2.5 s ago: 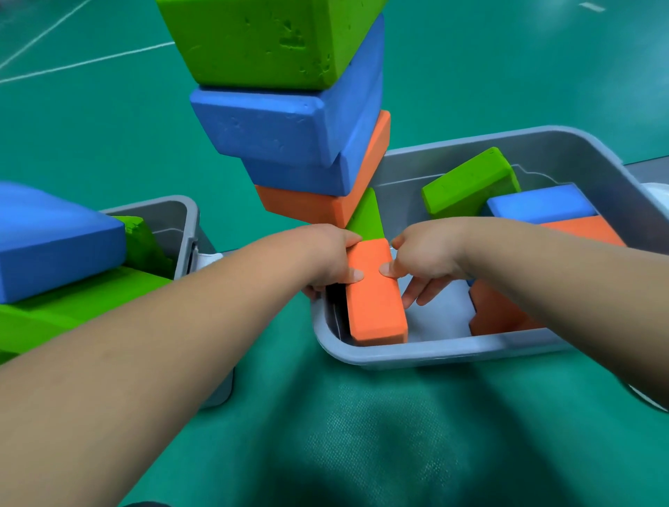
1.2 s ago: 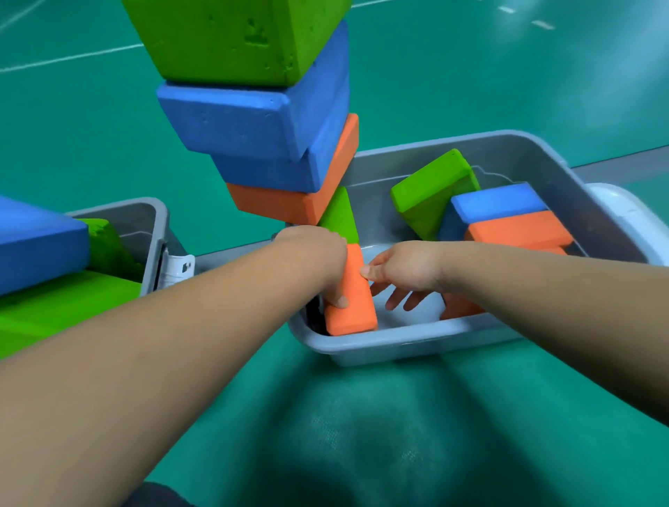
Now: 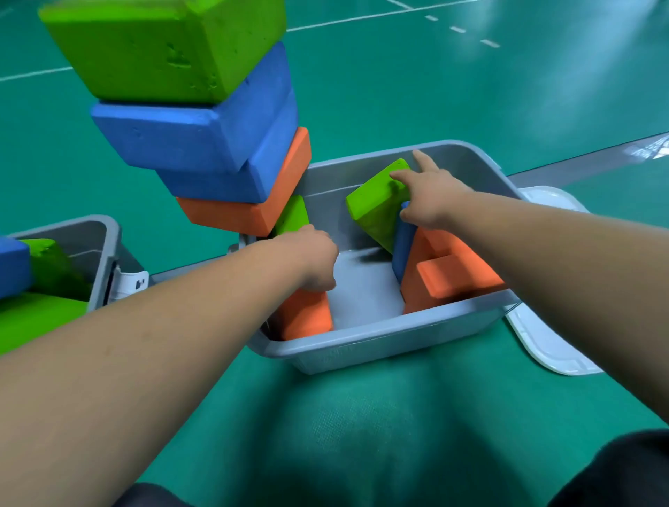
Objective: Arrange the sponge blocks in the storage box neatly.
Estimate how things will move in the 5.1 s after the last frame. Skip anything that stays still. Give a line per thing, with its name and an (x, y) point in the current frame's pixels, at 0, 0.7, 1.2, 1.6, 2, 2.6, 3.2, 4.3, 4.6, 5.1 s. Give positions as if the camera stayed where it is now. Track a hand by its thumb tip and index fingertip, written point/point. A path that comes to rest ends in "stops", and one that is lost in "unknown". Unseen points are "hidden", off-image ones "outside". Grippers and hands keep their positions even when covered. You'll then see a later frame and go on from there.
green sponge block: (378, 204) (362, 215) (364, 177) (360, 139) (344, 198) (344, 280) (346, 286) stops
blue sponge block: (403, 240) (403, 240) (403, 240) (403, 240) (403, 240) (403, 240) (403, 240) (364, 245) (355, 216) (338, 175)
left hand: (332, 280)/(324, 266) (313, 322)/(327, 265) (314, 319)/(329, 266) (314, 310)/(330, 265) (309, 307)/(309, 239) (311, 309)/(311, 233) (310, 310)/(338, 242) (310, 310)/(336, 243) (312, 308)/(338, 247) (312, 313)/(333, 248)
right hand: (410, 216)/(394, 178) (389, 201)/(371, 174) (392, 157)/(371, 129) (387, 128)/(393, 96) (346, 171)/(385, 186) (324, 288)/(373, 289) (327, 290)/(359, 293) (383, 229)/(369, 210) (372, 222)/(381, 182) (349, 134)/(389, 122)

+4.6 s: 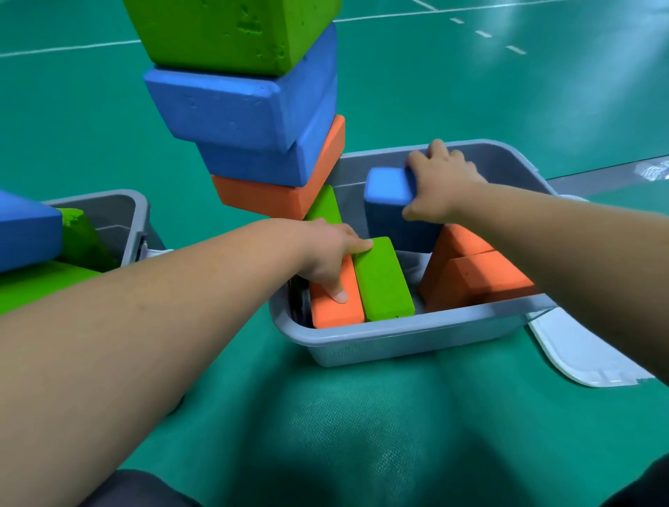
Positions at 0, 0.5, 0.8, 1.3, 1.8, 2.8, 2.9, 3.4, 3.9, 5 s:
blue sponge block: (396, 207) (383, 163) (382, 181) (355, 208) (362, 204) stops
orange sponge block: (453, 246) (453, 246) (453, 246) (453, 246) (453, 246) (470, 239) (451, 224) (402, 221) (398, 219) (400, 206)
orange sponge block: (481, 278) (481, 278) (481, 278) (481, 278) (481, 278) (481, 278) (481, 278) (481, 278) (481, 278) (532, 301)
left hand: (343, 299)/(370, 239) (344, 304)/(364, 240) (351, 301)/(369, 237) (346, 299)/(364, 243) (356, 268)/(347, 254) (397, 294)/(377, 236) (397, 292)/(373, 235) (393, 291)/(378, 228) (391, 296)/(370, 241) (390, 294)/(396, 244)
right hand: (407, 216)/(417, 176) (398, 122)/(436, 113) (378, 139)/(409, 149) (382, 223)/(389, 233) (446, 215)/(440, 222) (440, 220)/(456, 195) (434, 197)/(458, 177) (394, 205)/(418, 207) (404, 208)/(431, 192) (458, 288)/(449, 248)

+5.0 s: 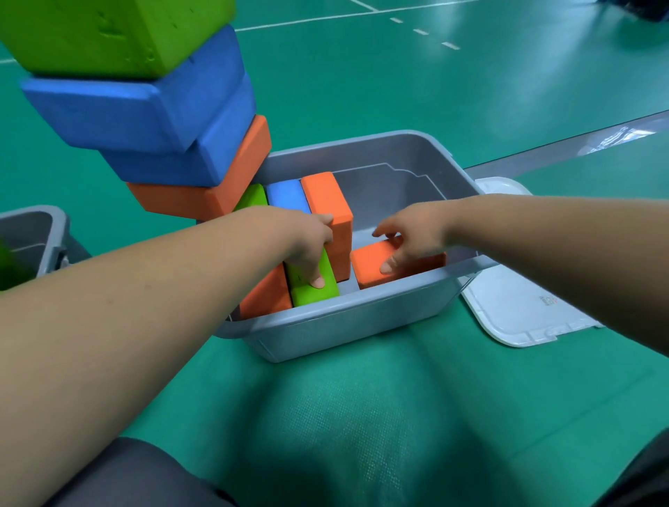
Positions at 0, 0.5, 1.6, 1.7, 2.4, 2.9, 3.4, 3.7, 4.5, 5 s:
orange sponge block: (392, 262) (386, 265) (376, 226) (376, 226) (357, 259) (359, 259) stops
green sponge block: (117, 36) (117, 36) (117, 36) (117, 36) (117, 36) (117, 36) (117, 36) (117, 36) outside (333, 22)
blue sponge block: (134, 105) (134, 105) (134, 105) (134, 105) (134, 105) (134, 105) (134, 105) (134, 105) (174, 39) (337, 122)
left hand: (322, 281)/(328, 234) (321, 281)/(328, 237) (322, 281)/(324, 227) (322, 283)/(321, 226) (320, 284)/(323, 214) (321, 279)/(311, 226) (281, 154)/(266, 165) (146, 139)/(159, 160) (122, 22)/outside (301, 117)/(277, 83)
right hand: (382, 268)/(377, 233) (389, 276)/(368, 236) (362, 188)/(407, 203) (360, 181)/(401, 198) (333, 239)/(343, 202) (339, 247)/(352, 225) (294, 110)/(293, 129) (251, 71)/(269, 102) outside (372, 17)/(374, 46)

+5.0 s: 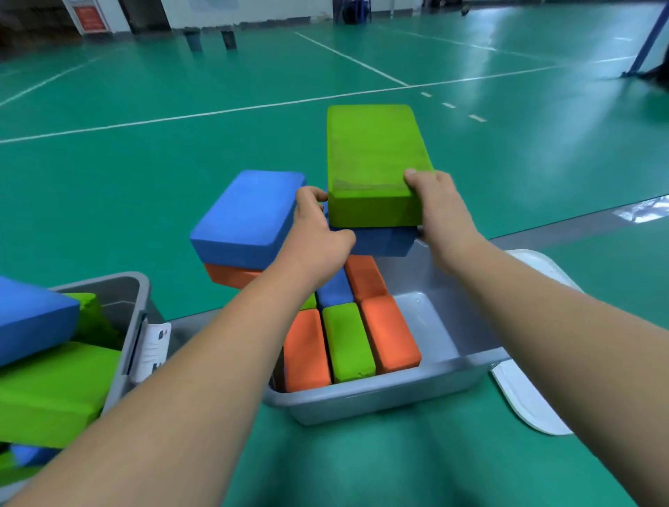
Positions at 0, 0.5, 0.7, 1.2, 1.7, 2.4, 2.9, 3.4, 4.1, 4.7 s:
green sponge block: (376, 163) (374, 205) (416, 190) (470, 262) (430, 335) stops
blue sponge block: (376, 239) (367, 283) (354, 249) (355, 243) (356, 252) (356, 254) (400, 229) (438, 232) (397, 250) (392, 272)
left hand: (349, 237)/(331, 207) (343, 257)/(325, 232) (374, 259)/(375, 238) (390, 292)/(396, 264) (370, 305)/(371, 261) (340, 297)/(354, 254) (402, 260)/(384, 236) (395, 331)/(402, 298) (387, 341)/(396, 308) (387, 345)/(381, 295)
right hand: (407, 169)/(408, 175) (397, 206)/(402, 210) (437, 184)/(452, 184) (467, 207)/(485, 198) (412, 298)/(413, 279) (411, 273)/(397, 271) (425, 207)/(433, 204) (459, 195)/(500, 188) (385, 250)/(403, 218) (401, 277)/(407, 282)

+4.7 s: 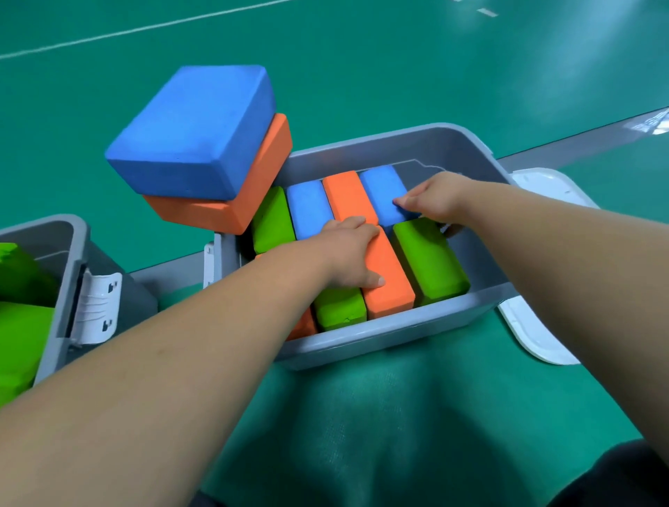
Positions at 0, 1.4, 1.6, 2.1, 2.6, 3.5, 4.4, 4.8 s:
blue sponge block: (192, 132) (192, 132) (189, 116) (200, 122) (204, 118) (413, 95) (496, 219) (466, 242)
left hand: (382, 282)/(375, 224) (261, 209)/(242, 223) (191, 175)/(195, 149) (180, 193)/(187, 122) (185, 186)/(193, 116) (404, 167)/(371, 96) (433, 279)/(450, 240) (423, 273)/(424, 240)
right hand: (398, 201)/(406, 207) (291, 157)/(297, 168) (260, 152)/(262, 161) (245, 166)/(246, 171) (204, 130)/(242, 161) (437, 29)/(473, 35) (482, 155)/(510, 141) (510, 255)/(519, 259)

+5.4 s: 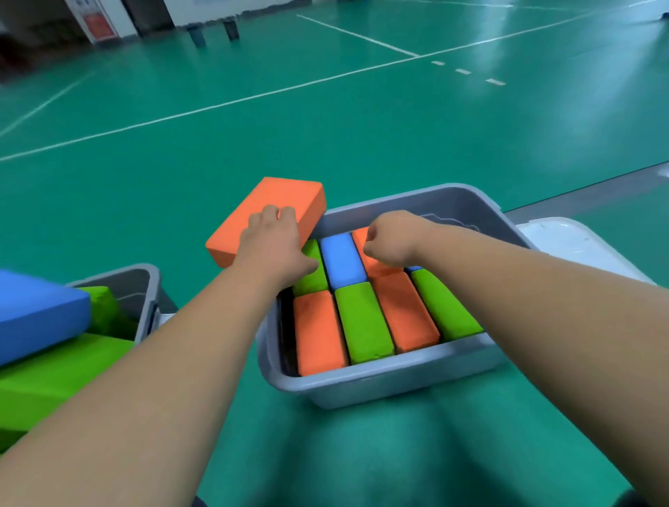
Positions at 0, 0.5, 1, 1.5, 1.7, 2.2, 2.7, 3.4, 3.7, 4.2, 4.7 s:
orange sponge block: (270, 216) (260, 221) (337, 175) (470, 154) (488, 160) (458, 201) (444, 215) (441, 218) (445, 224) (439, 226) (448, 227)
left hand: (313, 265)/(287, 221) (281, 278)/(269, 220) (342, 240)/(316, 191) (430, 287)/(411, 247) (438, 312)/(426, 273) (428, 312)/(422, 274) (411, 313)/(412, 278) (409, 317)/(402, 264) stops
right hand: (373, 245)/(387, 255) (346, 241)/(350, 251) (398, 141)/(430, 146) (483, 135)/(530, 108) (491, 154)/(535, 116) (460, 208)/(479, 177) (458, 226)/(472, 213) (451, 230)/(452, 215) (458, 242)/(457, 222) (459, 248)/(451, 227) (468, 253)/(460, 229)

